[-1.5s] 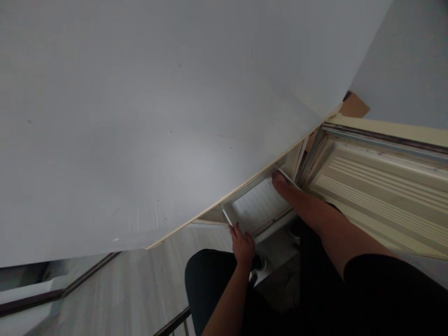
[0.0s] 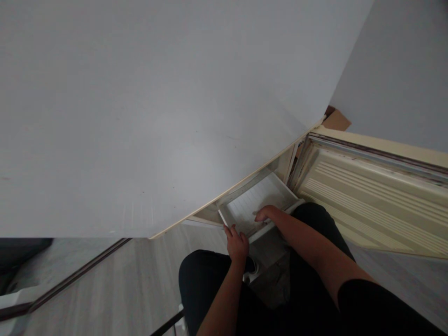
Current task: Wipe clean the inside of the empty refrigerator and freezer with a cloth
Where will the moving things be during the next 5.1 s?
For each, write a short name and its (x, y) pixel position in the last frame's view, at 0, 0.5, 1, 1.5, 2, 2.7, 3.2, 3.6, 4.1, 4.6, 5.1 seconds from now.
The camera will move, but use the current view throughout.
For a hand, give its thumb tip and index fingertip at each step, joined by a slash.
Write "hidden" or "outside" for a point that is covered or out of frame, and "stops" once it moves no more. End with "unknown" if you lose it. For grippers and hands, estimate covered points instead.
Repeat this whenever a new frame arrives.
white cloth: hidden (234, 207) (234, 216) (234, 224) (240, 204) (257, 200) stops

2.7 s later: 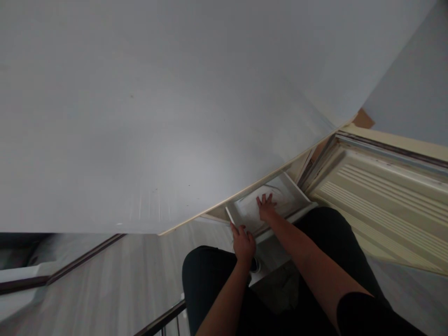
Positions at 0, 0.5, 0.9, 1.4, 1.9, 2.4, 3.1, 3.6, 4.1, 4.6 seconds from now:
white cloth: (265, 199) (262, 200) (263, 199) (263, 198) (263, 199) (263, 199) (263, 199) (263, 199) (263, 198) (248, 205)
right hand: (263, 218)/(258, 197) (260, 224)/(251, 203) (255, 216)/(254, 196) (254, 221)/(254, 197) unknown

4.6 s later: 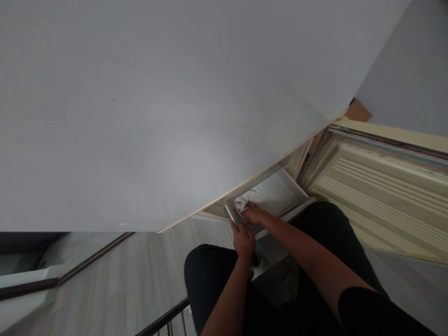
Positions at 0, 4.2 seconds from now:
white cloth: (247, 202) (296, 169)
right hand: (248, 223)/(242, 215) (286, 171)/(288, 163)

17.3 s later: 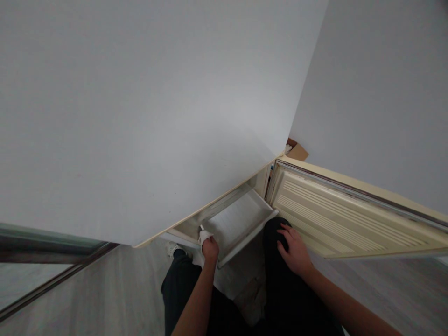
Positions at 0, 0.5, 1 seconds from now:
white cloth: hidden (241, 240) (253, 225)

